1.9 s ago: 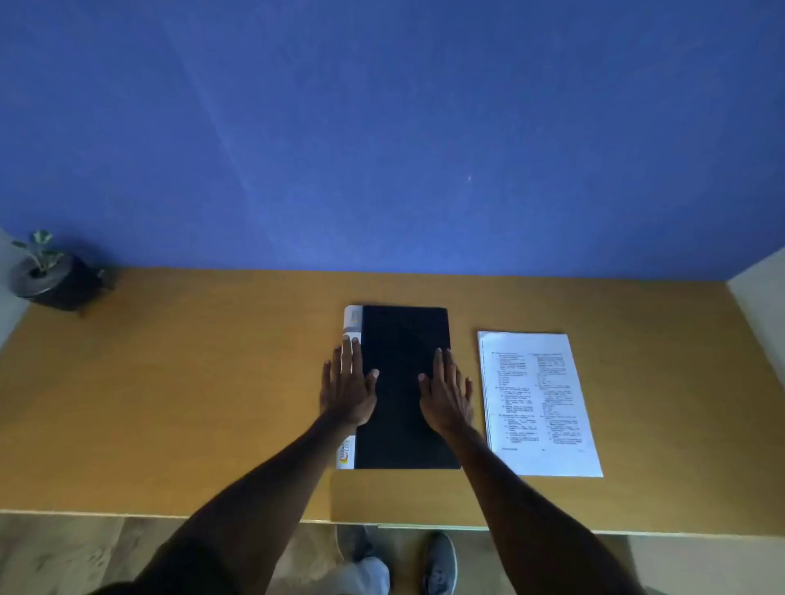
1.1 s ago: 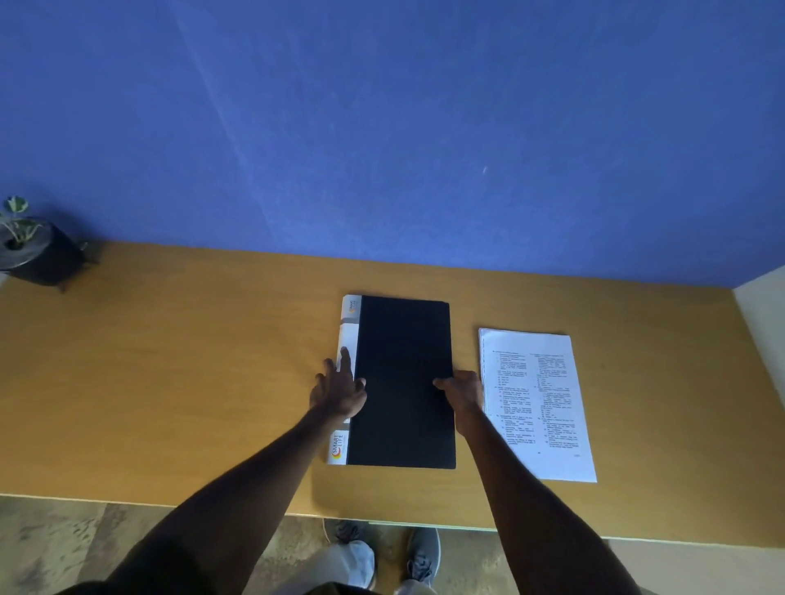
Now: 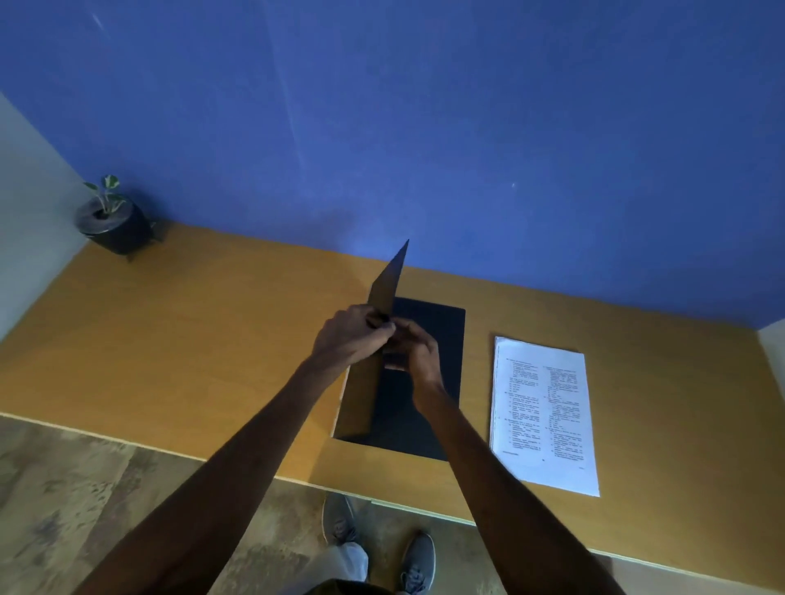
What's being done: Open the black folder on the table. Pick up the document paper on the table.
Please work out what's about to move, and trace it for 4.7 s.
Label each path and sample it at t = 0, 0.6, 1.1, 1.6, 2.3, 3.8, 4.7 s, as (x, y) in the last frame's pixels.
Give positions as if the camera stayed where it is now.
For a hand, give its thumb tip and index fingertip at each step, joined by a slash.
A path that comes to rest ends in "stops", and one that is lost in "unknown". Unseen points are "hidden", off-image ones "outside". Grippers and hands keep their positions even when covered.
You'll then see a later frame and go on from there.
black folder: (399, 374) (352, 355) (348, 363) stops
left hand: (396, 324)/(386, 323) (244, 320)/(248, 302) (253, 336)/(246, 333) (281, 349)/(263, 322) (364, 371)/(358, 330) (371, 317)/(369, 319) (358, 333)/(375, 304)
right hand: (401, 344)/(385, 328) (310, 375)/(311, 337) (301, 390)/(303, 351) (329, 382)/(334, 340) (403, 384)/(418, 346) stops

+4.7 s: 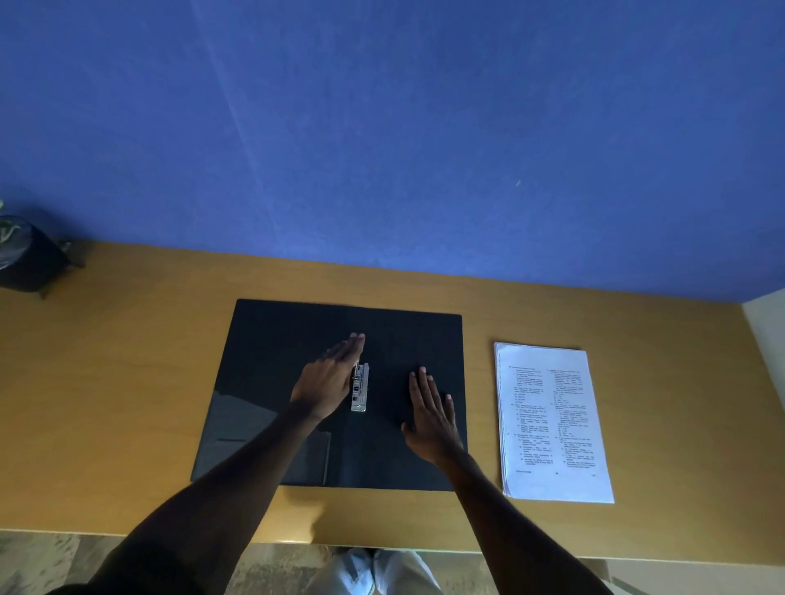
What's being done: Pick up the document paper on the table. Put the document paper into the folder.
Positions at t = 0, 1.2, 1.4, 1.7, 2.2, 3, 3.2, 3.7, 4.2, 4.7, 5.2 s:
stack of printed papers: (549, 421) (549, 421) (549, 421) (550, 424) (550, 425) (578, 380) (595, 364) (574, 374) (597, 384) (577, 380) (582, 378)
left hand: (347, 366)/(362, 329) (531, 428)/(516, 401) (534, 428)/(515, 400) (533, 431)/(514, 400) (533, 437)/(515, 401) (549, 375)/(550, 371) (569, 367)/(567, 350) (553, 383)/(550, 372) (546, 370)/(525, 310) (541, 372)/(536, 362) (551, 375)/(550, 365)
right hand: (406, 421)/(418, 370) (607, 453)/(616, 411) (611, 454)/(614, 421) (608, 437)/(608, 423) (605, 429)/(607, 419) (640, 406)/(637, 388) (654, 391)/(654, 374) (622, 408)/(611, 397) (671, 382)/(645, 364) (674, 396)/(673, 384) (647, 409)/(641, 392)

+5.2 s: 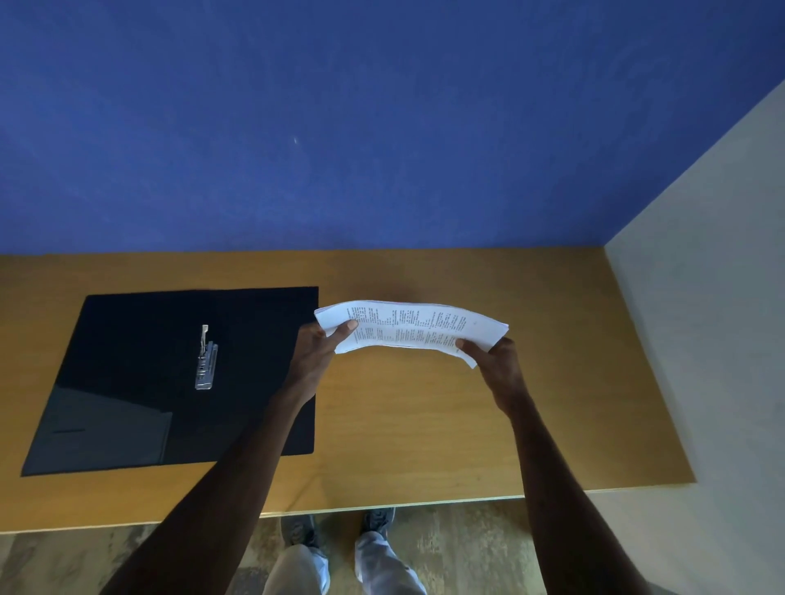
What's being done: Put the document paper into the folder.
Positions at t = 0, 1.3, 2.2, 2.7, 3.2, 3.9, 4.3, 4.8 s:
stack of printed papers: (410, 328) (345, 314) (252, 365) (252, 371) (247, 366) stops
left hand: (356, 323)/(359, 314) (292, 279)/(283, 260) (194, 399)/(199, 389) (195, 408)/(203, 392) (193, 409)/(197, 391) (188, 411)/(193, 392) stops
right hand: (460, 346)/(462, 332) (358, 293)/(357, 289) (275, 369)/(283, 362) (274, 375)/(283, 371) (271, 371)/(279, 369) (268, 362)/(292, 352) (286, 370)/(301, 352) (299, 376)/(293, 364)

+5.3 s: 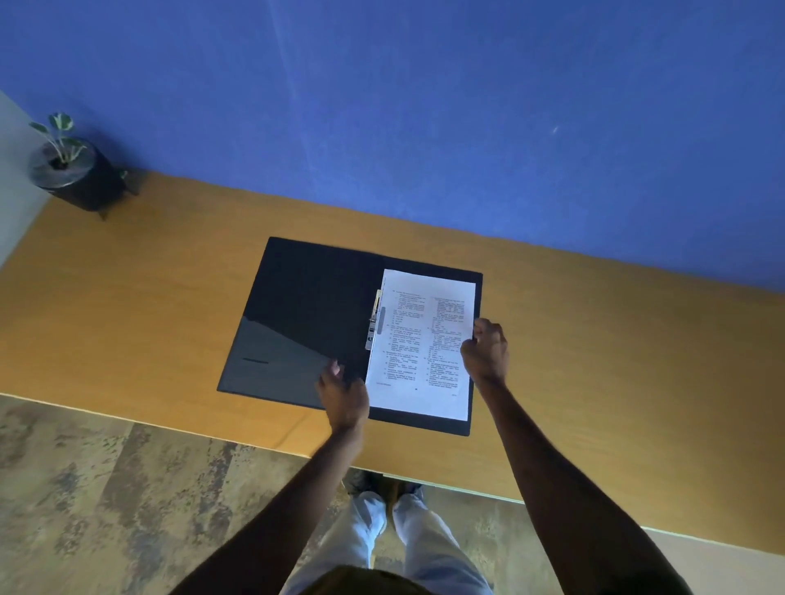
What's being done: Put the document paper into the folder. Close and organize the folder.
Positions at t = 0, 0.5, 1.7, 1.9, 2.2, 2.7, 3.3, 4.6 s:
left hand: (357, 384)/(341, 363) (401, 419)/(402, 409) (368, 387)/(352, 376) (377, 377)/(363, 356) (377, 379)/(363, 359) (378, 382)/(372, 361) (372, 313)/(370, 284) (367, 323)/(371, 320)
right hand: (478, 345)/(474, 328) (446, 307)/(435, 272) (480, 334)/(476, 310) (484, 362)/(480, 342) (482, 366)/(478, 350) (474, 369)/(474, 355) (407, 360)/(416, 314) (404, 359)/(415, 315)

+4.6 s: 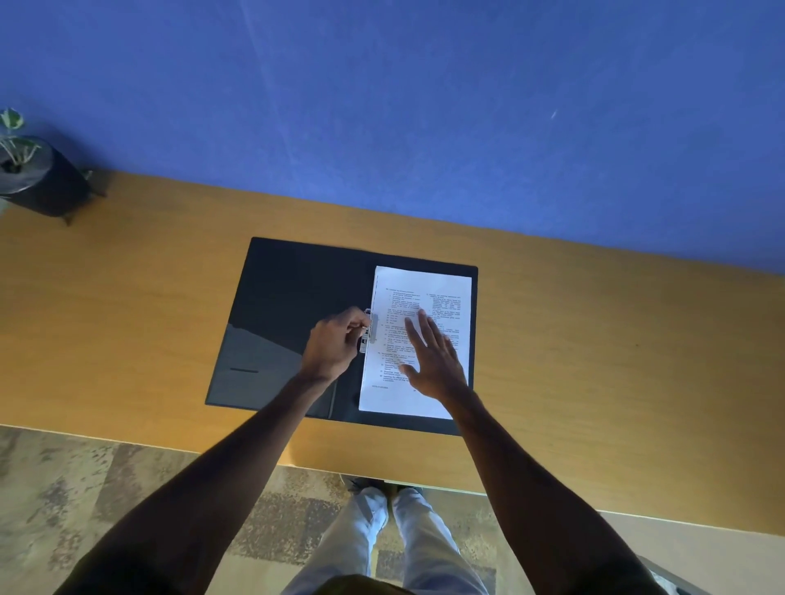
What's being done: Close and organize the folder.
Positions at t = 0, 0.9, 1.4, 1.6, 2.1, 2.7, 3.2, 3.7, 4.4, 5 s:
black folder: (352, 334) (352, 334) (352, 334) (352, 334) (352, 334) (352, 334) (356, 335) (351, 334) (423, 348) (429, 339)
left hand: (361, 327)/(364, 324) (367, 343)/(342, 306) (367, 342)/(343, 305) (361, 340)/(340, 307) (257, 346)/(233, 319) (233, 336)/(223, 322) (237, 323)/(229, 326) (220, 281)/(231, 284) (411, 330)/(421, 303) (440, 372)/(428, 329)
right hand: (401, 362)/(410, 315) (400, 363)/(409, 315) (400, 362)/(410, 316) (400, 362)/(410, 316) (328, 354)/(322, 313) (312, 360)/(311, 314) (309, 365)/(315, 315) (315, 357)/(318, 304) (442, 313)/(437, 323) (479, 367)/(494, 328)

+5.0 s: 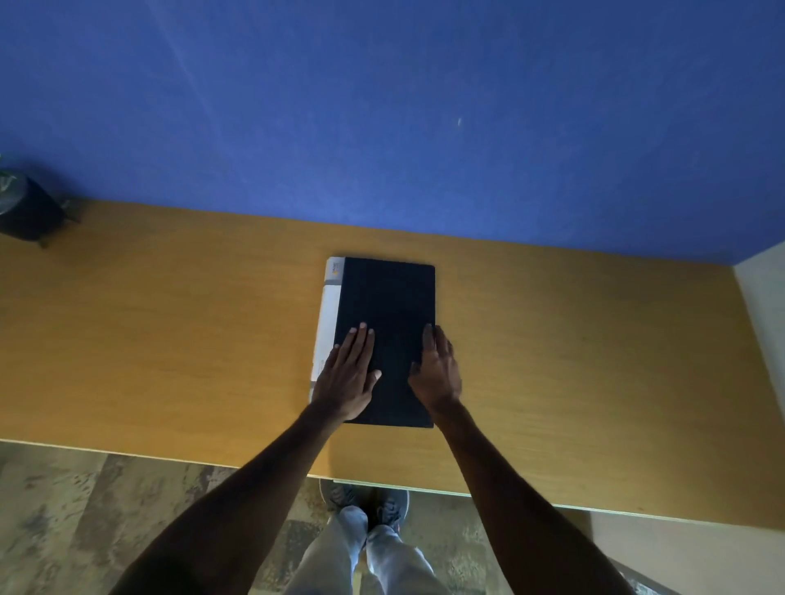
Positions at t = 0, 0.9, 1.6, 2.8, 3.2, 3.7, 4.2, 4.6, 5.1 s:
black folder: (377, 340) (377, 340) (380, 338) (219, 307) (185, 290) (188, 282) (189, 281) (186, 279) (180, 277)
left hand: (380, 368)/(369, 328) (340, 347)/(316, 328) (337, 338)/(326, 329) (148, 307)/(159, 300) (118, 287)/(127, 277) (120, 277)/(129, 268) (124, 274)/(123, 261) (121, 272)/(121, 258) (137, 284)/(116, 254)
right hand: (419, 362)/(433, 324) (416, 374)/(431, 341) (433, 358)/(449, 340) (263, 312)/(271, 301) (225, 292)/(237, 283) (225, 284)/(237, 277) (225, 285)/(241, 277) (221, 283)/(236, 274) (207, 295)/(225, 271)

